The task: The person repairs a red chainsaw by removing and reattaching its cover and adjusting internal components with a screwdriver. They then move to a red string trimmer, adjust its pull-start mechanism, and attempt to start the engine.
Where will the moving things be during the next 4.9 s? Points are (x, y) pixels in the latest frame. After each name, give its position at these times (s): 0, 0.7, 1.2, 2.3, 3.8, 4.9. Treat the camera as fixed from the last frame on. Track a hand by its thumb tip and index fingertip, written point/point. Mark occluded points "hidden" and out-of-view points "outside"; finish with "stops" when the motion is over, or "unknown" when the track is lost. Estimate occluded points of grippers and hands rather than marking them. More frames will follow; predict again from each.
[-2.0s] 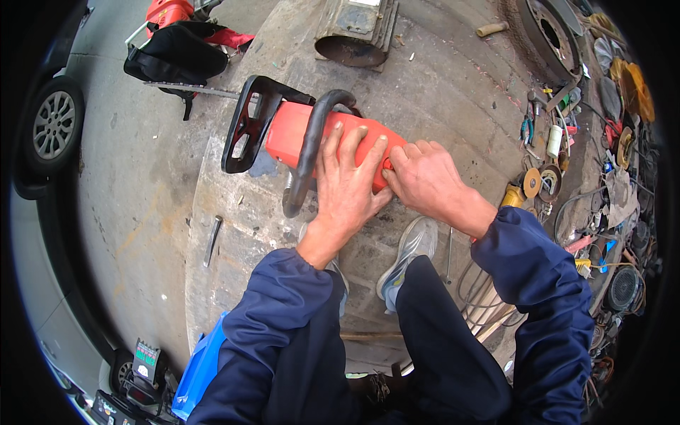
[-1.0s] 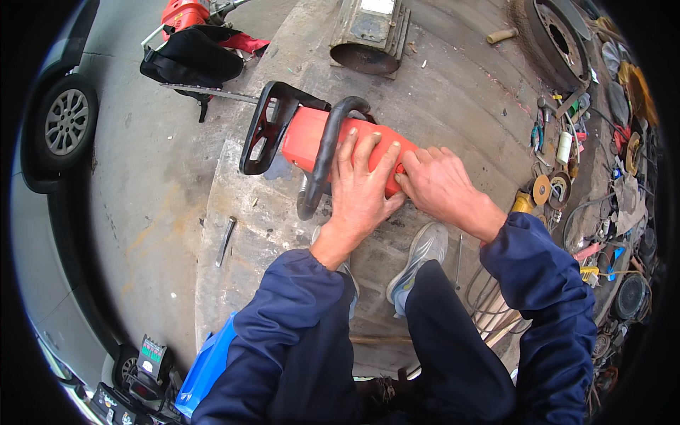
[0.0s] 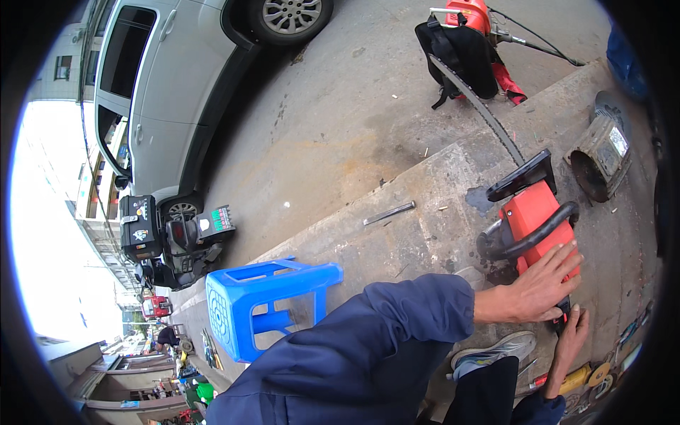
red chainsaw: (540, 234) (544, 234) (469, 240) (369, 250) (401, 234) (372, 251)
blue plastic stool: (266, 303) (266, 303) (266, 303) (266, 303) (244, 341) (206, 345)
left hand: (556, 309)/(575, 272) (558, 222)/(540, 233) (451, 217)/(443, 229) (331, 254)/(331, 254) (245, 371)/(249, 363) (343, 237)/(344, 249)
right hand: (578, 304)/(571, 319) (534, 398)/(531, 405) outside unknown

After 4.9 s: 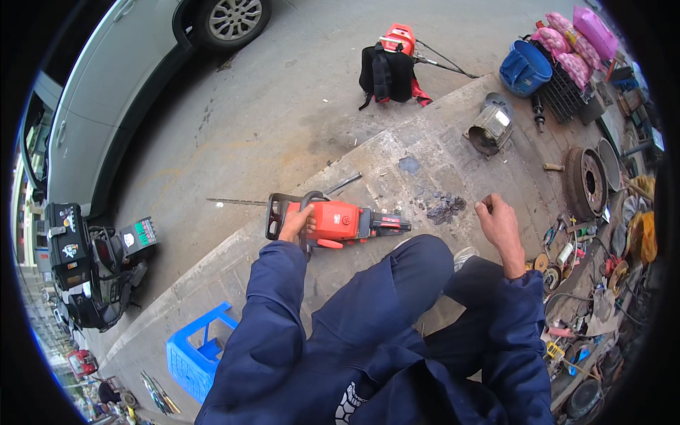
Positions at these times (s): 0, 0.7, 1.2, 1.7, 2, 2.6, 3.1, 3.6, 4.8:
red chainsaw: (327, 221) (272, 253) (270, 284) (272, 283) (267, 280) (259, 284) stops
left hand: (312, 204)/(312, 216) (252, 240)/(251, 254) (249, 274)/(249, 284) (252, 277)/(252, 284) (244, 274)/(237, 278) (507, 172)/(501, 158) (502, 158)/(511, 162) (476, 191)/(483, 173) (180, 200)/(181, 199)
right hand: (479, 204)/(485, 208) (495, 213)/(501, 216) (497, 204)/(504, 212) (504, 216)/(509, 221) (500, 216)/(505, 218) (512, 172)/(476, 155) (506, 169)/(488, 168) (484, 188)/(465, 193) (540, 355)/(531, 364)

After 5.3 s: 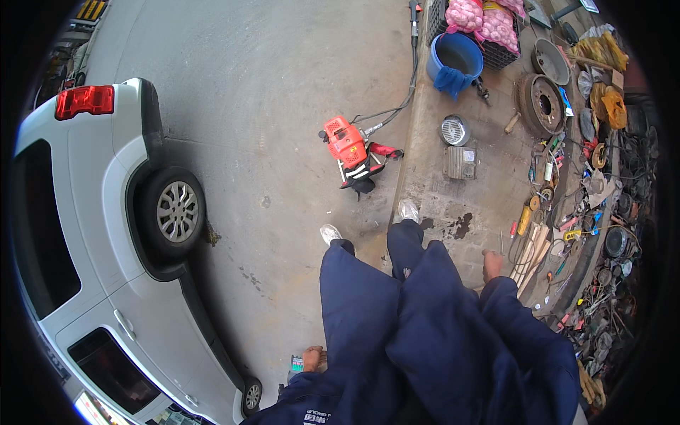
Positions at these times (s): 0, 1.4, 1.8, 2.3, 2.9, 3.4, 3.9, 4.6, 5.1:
left hand: (320, 345)/(323, 348) (213, 107)/(215, 109) (278, 68)/(279, 72) (362, 110)/(361, 113) (364, 123)/(365, 123) (365, 121)/(366, 122) (367, 118)/(370, 119) (365, 117)/(370, 118) (350, 124)/(352, 127)
right hand: (483, 251)/(484, 255) (327, 166)/(323, 171) (297, 113)/(294, 115) (318, 99)/(316, 102) (359, 125)/(359, 128) (362, 127)/(363, 135) stops

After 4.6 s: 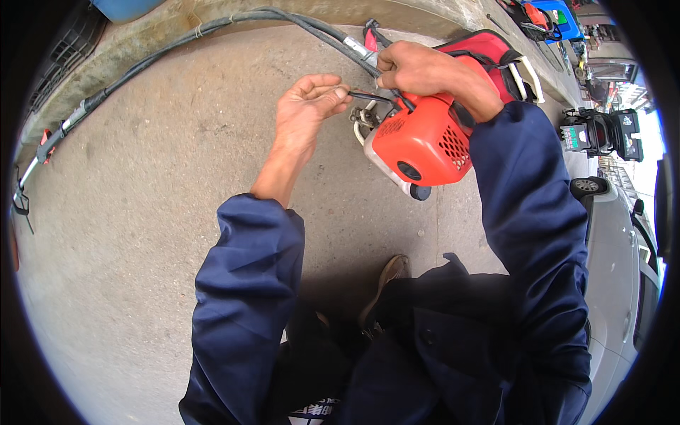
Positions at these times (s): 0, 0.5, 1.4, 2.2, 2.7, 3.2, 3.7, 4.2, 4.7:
black sleeved trimmer wire: (368, 97) (366, 96) (366, 96) (366, 96) (366, 96) (370, 98) (377, 98) (380, 100) (382, 101)
thin wire with brass connector: hidden (372, 125) (371, 129) (372, 100) (391, 69) (377, 67) (379, 73) (382, 78) (386, 78)
left hand: (342, 91)/(335, 80) (372, 127)/(372, 123) (375, 134)/(379, 129) (366, 112)/(373, 98) (338, 96)/(340, 90) (347, 88)/(355, 86) (354, 88)/(362, 88) (365, 91)/(367, 90) (370, 93)/(369, 94)
right hand: (383, 84)/(396, 81) (381, 83)/(398, 81) (384, 85)/(383, 73) (387, 103)/(389, 92) (397, 74)/(396, 70) (384, 63)/(384, 67) (385, 70)/(386, 72) (387, 76)/(387, 78) (390, 74)/(388, 78)

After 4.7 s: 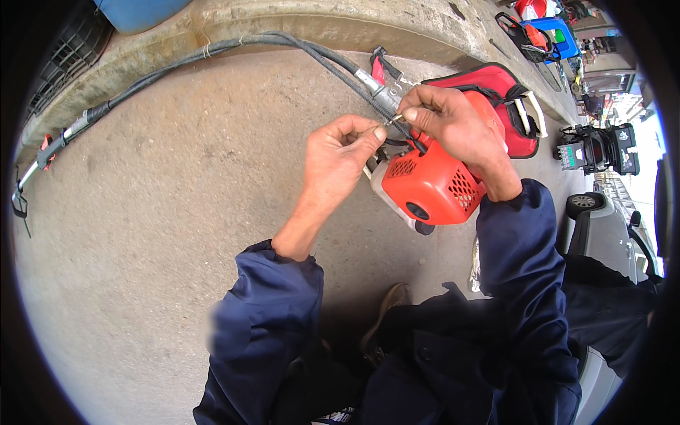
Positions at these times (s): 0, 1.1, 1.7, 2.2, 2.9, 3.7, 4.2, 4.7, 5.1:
thin wire with brass connector: (398, 117) (432, 110) (431, 111) (412, 113) (402, 122) (397, 123) (390, 118) stops
right hand: (403, 114)/(400, 117) (438, 108)/(426, 110) (437, 108)/(426, 109) (417, 112)/(411, 114) (407, 117)/(406, 120) (400, 118)/(402, 125) (396, 115)/(396, 123) (394, 114)/(394, 115) (395, 116)/(396, 117)

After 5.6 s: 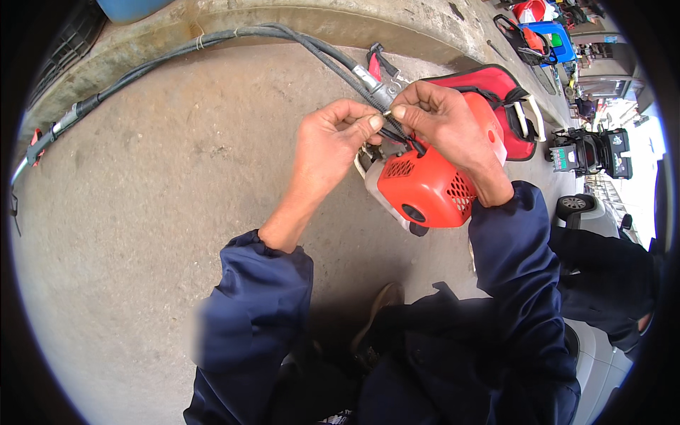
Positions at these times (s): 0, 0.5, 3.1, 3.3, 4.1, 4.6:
left hand: (377, 121)/(377, 121) (379, 120)/(378, 119) (306, 139)/(309, 145) (326, 158)/(324, 159) outside unknown

